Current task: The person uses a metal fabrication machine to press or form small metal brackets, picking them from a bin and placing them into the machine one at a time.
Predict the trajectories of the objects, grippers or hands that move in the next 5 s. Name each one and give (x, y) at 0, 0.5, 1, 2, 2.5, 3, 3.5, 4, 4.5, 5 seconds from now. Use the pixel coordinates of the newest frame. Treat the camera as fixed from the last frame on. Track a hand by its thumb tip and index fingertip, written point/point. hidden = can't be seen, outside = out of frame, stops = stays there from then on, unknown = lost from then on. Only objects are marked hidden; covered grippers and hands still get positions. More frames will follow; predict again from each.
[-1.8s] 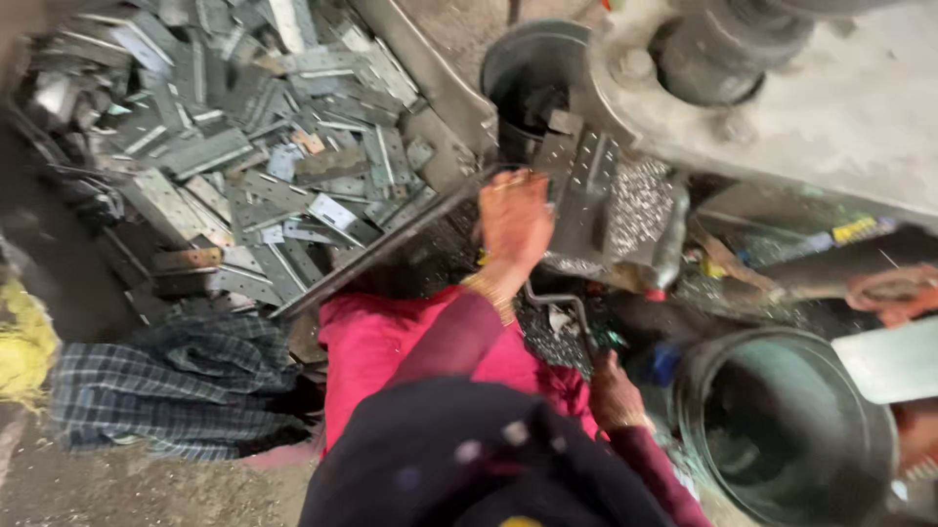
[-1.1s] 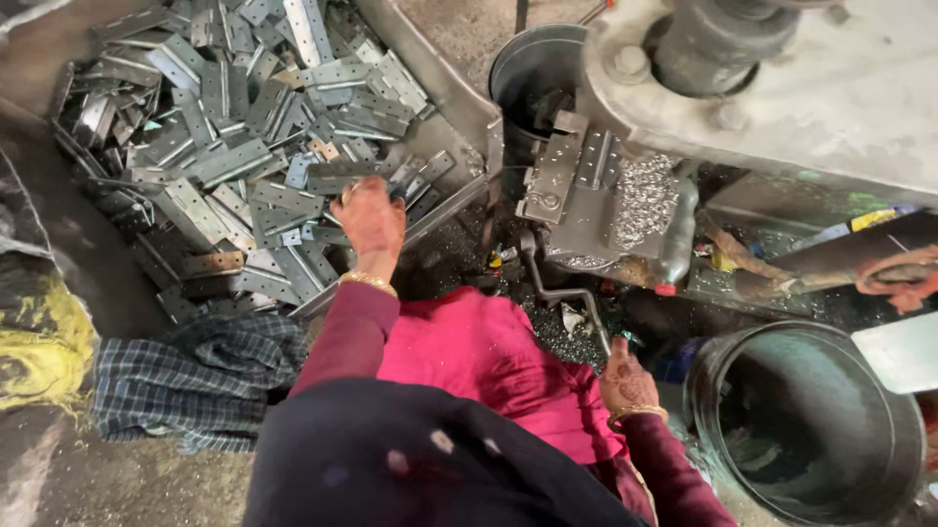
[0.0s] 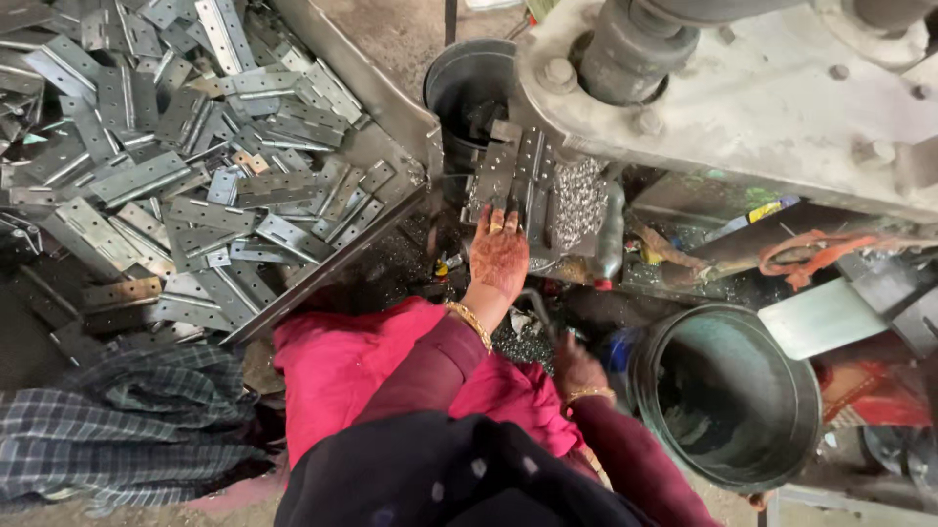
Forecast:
perforated steel hinge: (517, 201) (519, 197) (518, 187) (532, 232) (521, 225) (513, 198) (516, 188) (524, 174) (533, 165) (533, 165)
left hand: (517, 244)/(511, 229) (516, 239)/(511, 221) (515, 226)/(510, 219) (535, 268)/(540, 251) (514, 264)/(507, 261) (484, 215)/(482, 219) (508, 222)/(506, 213) (492, 207)/(489, 204) (438, 192)/(444, 191) (348, 196)/(346, 193)
right hand: (560, 357)/(567, 331) (547, 363)/(555, 349) (564, 369)/(576, 351) (563, 354)/(574, 330) (572, 350)/(577, 335) (552, 358)/(561, 342) (548, 361)/(555, 346) (556, 366)/(563, 354) (564, 371)/(577, 347) (545, 361)/(556, 341)

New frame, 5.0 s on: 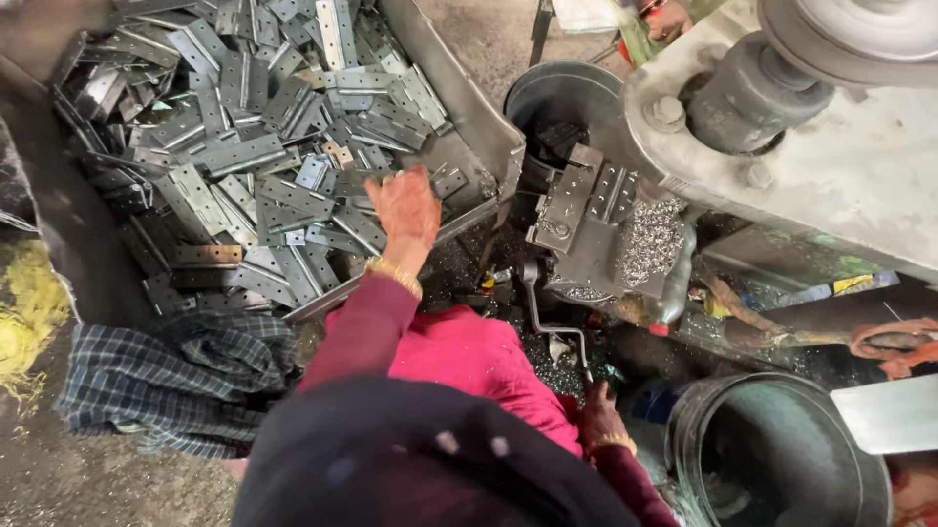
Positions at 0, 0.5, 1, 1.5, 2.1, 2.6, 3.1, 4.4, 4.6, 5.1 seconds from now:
bent metal lever handle: (577, 334) (612, 314) (598, 334) (578, 338) (580, 330) (588, 327) (599, 325) (574, 338) (575, 327) (568, 349)
perforated steel hinge: (410, 184) (556, 267) (594, 251) (589, 232) (596, 215) (599, 207) (610, 265) (601, 233) (595, 219) (593, 212)
left hand: (425, 197)/(424, 193) (552, 280)/(567, 260) (592, 273)/(588, 250) (587, 258)/(584, 239) (592, 254)/(590, 238) (597, 241)/(598, 225) (580, 296)/(586, 276) (582, 256)/(581, 250) (579, 254)/(577, 249) (586, 245)/(582, 234)
right hand: (583, 397)/(598, 378) (582, 322)/(608, 280) (620, 391)/(629, 376) (603, 419)/(618, 404) (612, 405)/(626, 391) (621, 403)/(634, 387) (630, 376)/(637, 358) (591, 405)/(601, 386) (600, 407)/(611, 390) (593, 405)/(603, 390)

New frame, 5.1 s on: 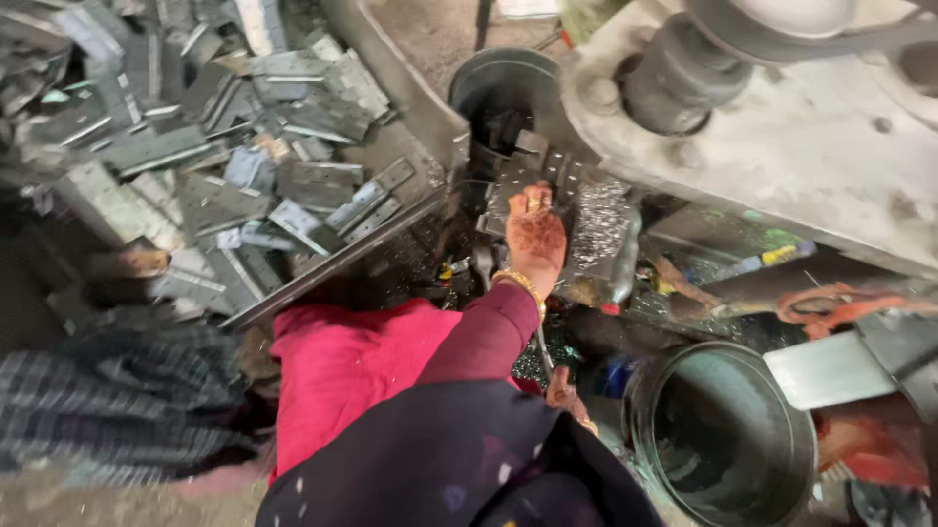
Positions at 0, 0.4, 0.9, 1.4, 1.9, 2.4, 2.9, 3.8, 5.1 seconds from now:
bent metal lever handle: (538, 331) (551, 319) (559, 316) (549, 313) (565, 307) (546, 306) (543, 314) stops
perforated steel hinge: (555, 193) (584, 178) (584, 178) (584, 178) (584, 178) hidden hidden hidden hidden
perforated steel hinge: (368, 198) (368, 198) (407, 178) (494, 192) (579, 220) (564, 207) (558, 210) (568, 198) (563, 218)
left hand: (551, 227)/(546, 216) (416, 199)/(397, 165) (398, 190)/(398, 169) (456, 208)/(460, 185) (553, 258)/(544, 251) (522, 232)/(521, 235) (540, 258)/(537, 247) (552, 235)/(550, 223) (543, 249)/(541, 244)
right hand: (564, 384)/(573, 368) (562, 390)/(577, 378) (577, 388)/(593, 365) (571, 381)/(578, 366) (593, 366)/(599, 343) (577, 373)/(584, 360) (562, 378)/(575, 358) (574, 389)/(587, 365) (562, 374)/(575, 358)

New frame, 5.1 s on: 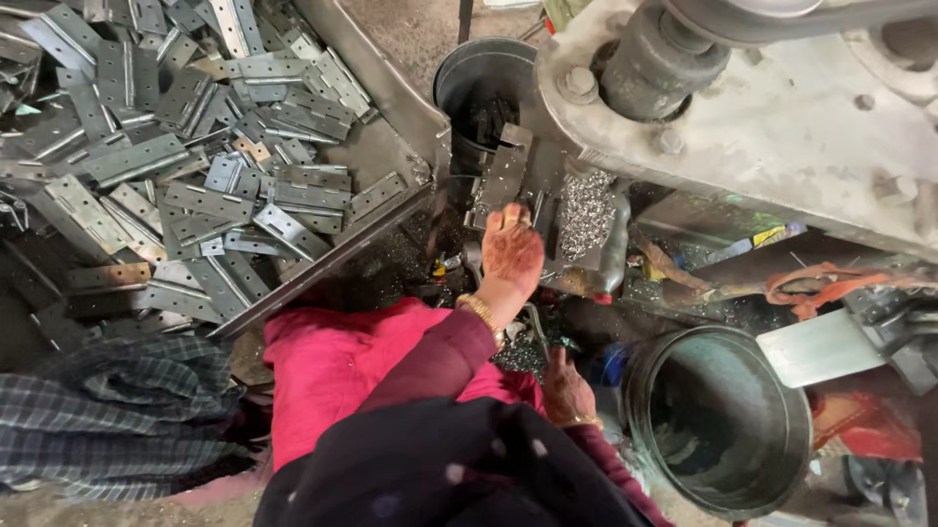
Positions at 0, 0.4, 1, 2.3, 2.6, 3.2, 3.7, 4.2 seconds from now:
perforated steel hinge: (535, 214) (537, 218) (541, 198) (551, 173) (551, 173) (551, 173) (551, 173) hidden
perforated steel hinge: (292, 233) (292, 233) (292, 233) (294, 218) (301, 208) (527, 219) (530, 224) (528, 205)
left hand: (520, 245)/(518, 241) (508, 243)/(506, 243) (529, 239)/(528, 235) (339, 205)/(327, 168) (337, 193)/(334, 197) (506, 229)/(505, 197) (519, 242)/(519, 241) (523, 240)/(519, 237)

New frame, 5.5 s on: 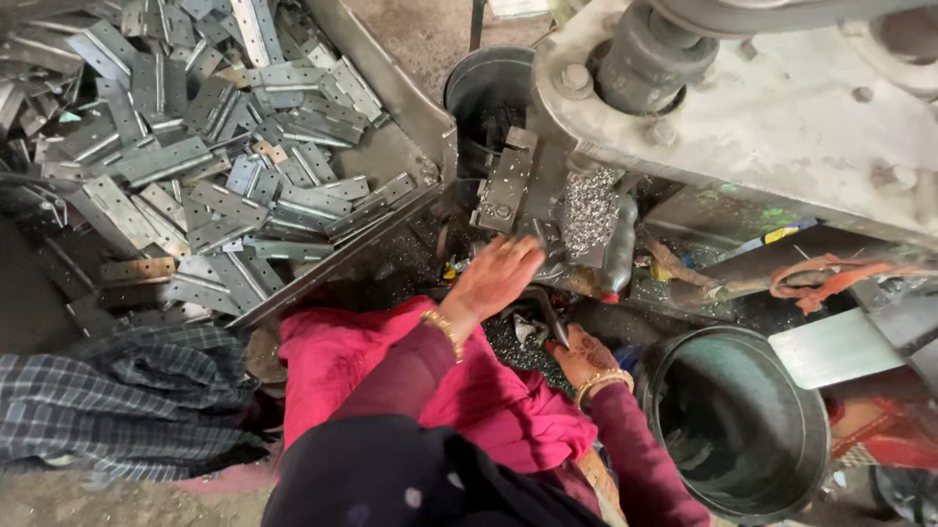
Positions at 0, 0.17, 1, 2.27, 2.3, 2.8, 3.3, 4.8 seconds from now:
bent metal lever handle: (539, 296) (549, 316) (538, 305) (539, 314) (542, 312) (541, 304) (545, 324) (533, 314)
perforated steel hinge: (544, 240) (559, 214) (535, 210) (547, 174) (547, 174) (547, 174) hidden hidden
perforated steel hinge: hidden hidden hidden (320, 212) (321, 211) (530, 220) (540, 219) (533, 189)
left hand: (533, 266)/(541, 249) (573, 235)/(575, 226) (525, 249)/(522, 245) (347, 211)/(344, 215) (349, 209)/(351, 213) (527, 249)/(527, 234) (521, 229)/(525, 229) (527, 227)/(524, 226)
right hand: (551, 347)/(565, 338) (548, 350)/(562, 340) (552, 360)/(569, 356) (546, 370)/(550, 361) (545, 369)/(549, 361) (551, 357)/(570, 349) (547, 362)/(567, 351) (546, 367)/(558, 364)

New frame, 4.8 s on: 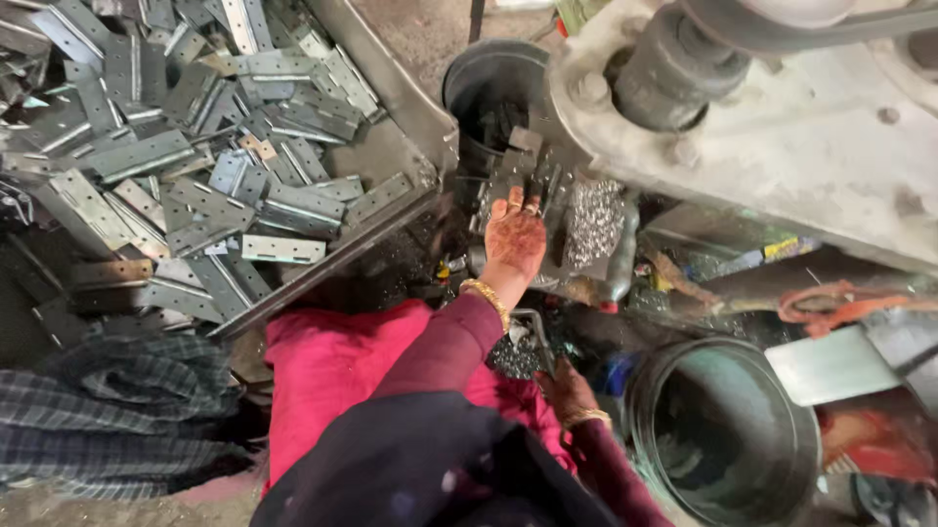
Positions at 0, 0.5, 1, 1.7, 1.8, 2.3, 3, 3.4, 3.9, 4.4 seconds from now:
perforated steel hinge: (541, 192) (549, 226) (555, 232) (543, 223) (549, 232) (550, 232) (550, 216) (549, 209) (544, 190) (547, 178)
left hand: (532, 231)/(529, 230) (529, 268)/(527, 249) (554, 240)/(546, 224) (531, 269)/(526, 266) (537, 276)/(531, 273) (537, 273)/(530, 271) (536, 251)/(529, 252) (534, 248)/(530, 247) (536, 219)/(532, 221) (532, 226)/(530, 221)
right hand: (545, 373)/(556, 369) (555, 358)/(561, 348) (549, 354)/(562, 357) (550, 371)/(561, 359) (551, 376)/(556, 351) (556, 370)/(560, 374) (552, 358)/(560, 354) (551, 352)/(558, 344) (533, 369)/(546, 367) (538, 376)/(550, 376)

